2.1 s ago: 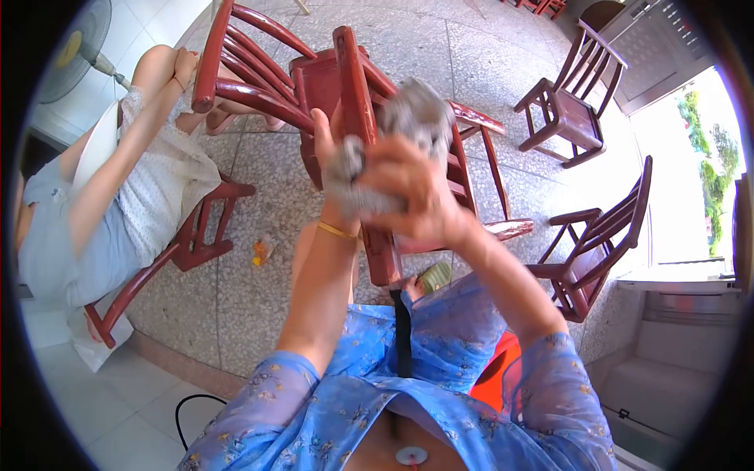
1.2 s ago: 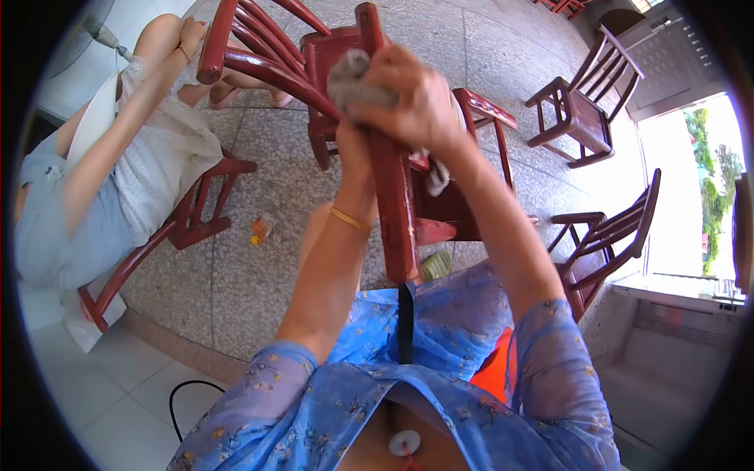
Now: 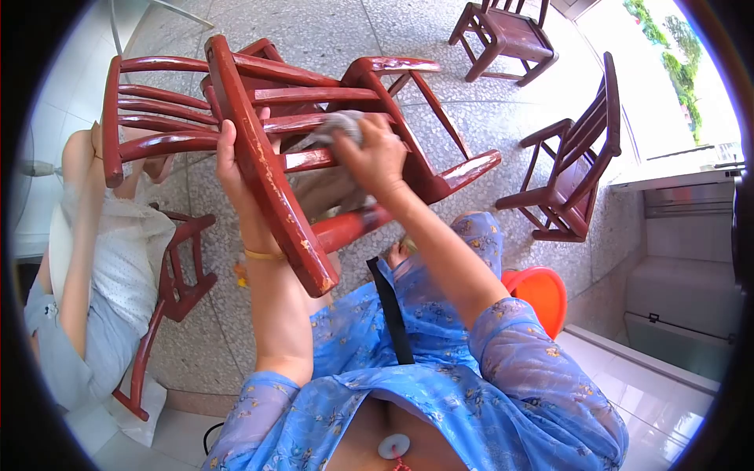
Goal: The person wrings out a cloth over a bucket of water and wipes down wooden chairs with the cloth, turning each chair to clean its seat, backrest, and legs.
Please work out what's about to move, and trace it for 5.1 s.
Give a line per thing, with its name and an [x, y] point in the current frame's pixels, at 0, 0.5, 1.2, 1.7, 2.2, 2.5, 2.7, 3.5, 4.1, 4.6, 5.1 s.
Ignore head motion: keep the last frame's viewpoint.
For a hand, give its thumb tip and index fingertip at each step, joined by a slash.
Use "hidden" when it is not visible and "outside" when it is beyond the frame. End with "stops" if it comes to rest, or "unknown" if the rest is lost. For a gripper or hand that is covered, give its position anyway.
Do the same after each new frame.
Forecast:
red wooden chair: [342, 139] [332, 142] [328, 136] [338, 123] [324, 126] [327, 118] [329, 120] [319, 117] [315, 132] [335, 161] [347, 151]
grey cleaning cloth: [332, 153] [308, 126] [364, 144] [386, 137] [302, 119] [387, 125] [356, 116] [323, 74] [345, 72] [336, 174] [328, 203]
right hand: [341, 136]/[355, 133] [293, 110]/[306, 101] [325, 96]/[340, 100] [365, 96]/[375, 100] [269, 72]/[282, 70] [350, 80]/[360, 84] [307, 74]/[318, 81] [297, 25]/[297, 34] [339, 37]/[321, 50] [326, 145]/[341, 134] [336, 191]/[337, 179]

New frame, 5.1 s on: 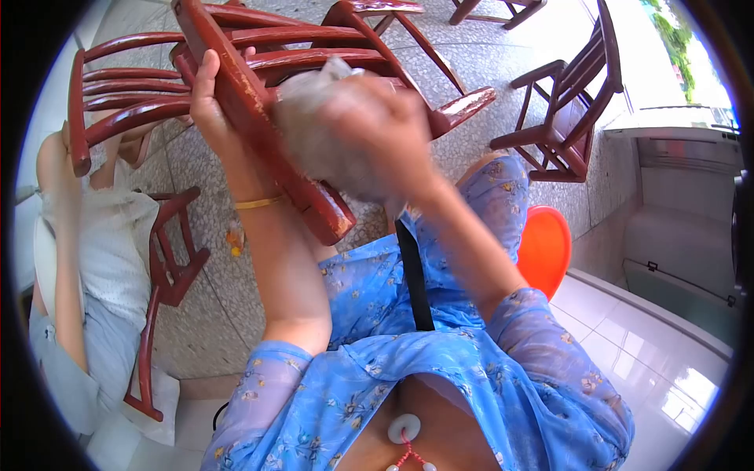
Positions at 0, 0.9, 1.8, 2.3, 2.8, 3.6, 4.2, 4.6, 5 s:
red wooden chair: [339, 78] [348, 79] [349, 69] [337, 73] [330, 50] [322, 34] [312, 33] [317, 45] [331, 44]
grey cleaning cloth: [324, 130] [362, 157] [412, 115] [408, 122] [404, 101] [345, 26] [384, 19] [404, 53] [415, 65]
left hand: [208, 59]/[233, 47] [200, 63]/[222, 46] [207, 55]/[226, 41] [201, 66]/[218, 51] [195, 73]/[215, 53] [192, 80]/[206, 64] [200, 75]/[199, 71] [198, 77]/[205, 64] [204, 76]/[208, 59]
right hand: [333, 112]/[331, 104] [367, 134]/[370, 128] [422, 139]/[408, 109] [419, 109]/[412, 92] [394, 67]/[397, 51] [325, 5]/outside outside [415, 41]/[419, 31] [413, 49]/[427, 40]

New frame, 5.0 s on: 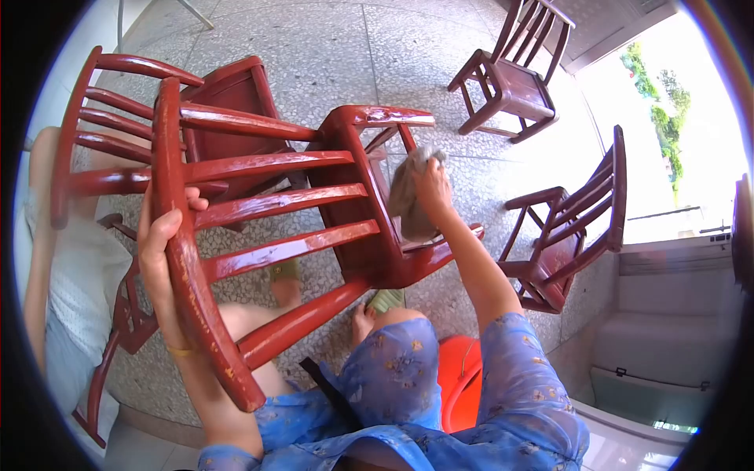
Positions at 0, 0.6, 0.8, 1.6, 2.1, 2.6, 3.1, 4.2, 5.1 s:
red wooden chair: [318, 198] [329, 193] [327, 187] [331, 184] [318, 198] [372, 227] [376, 205] [372, 208] [428, 240]
grey cleaning cloth: [412, 191] [427, 209] [427, 195] [398, 138] [439, 149] [448, 245] [475, 218] [468, 235] [460, 234]
left hand: [172, 214]/[184, 176] [172, 213]/[178, 175] [171, 209]/[179, 173] [164, 213]/[171, 182] [169, 204]/[180, 176] [200, 205]/[218, 163] [160, 204]/[198, 166] [161, 188]/[196, 156] [356, 74]/[353, 81]
right hand: [414, 173]/[431, 164] [432, 215]/[443, 191] [449, 171]/[459, 160] [410, 99]/[417, 101] [476, 126]/[470, 121] [440, 245]/[454, 234] [479, 210]/[487, 210] [479, 208]/[483, 209] [436, 231]/[451, 213]

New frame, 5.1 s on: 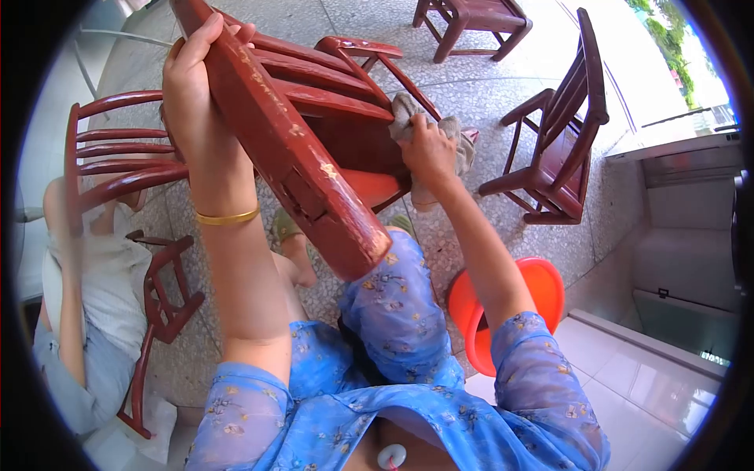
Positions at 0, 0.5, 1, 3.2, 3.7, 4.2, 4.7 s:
red wooden chair: [336, 124] [335, 129] [343, 122] hidden hidden hidden [423, 81]
grey cleaning cloth: [430, 141] [411, 149] [409, 146] hidden hidden hidden [379, 143]
left hand: [216, 28]/[224, 32] [208, 34]/[225, 34] [191, 23]/[166, 18] unknown
right hand: [404, 144]/[415, 123] [420, 187]/[410, 174] [416, 182]/[404, 168] unknown

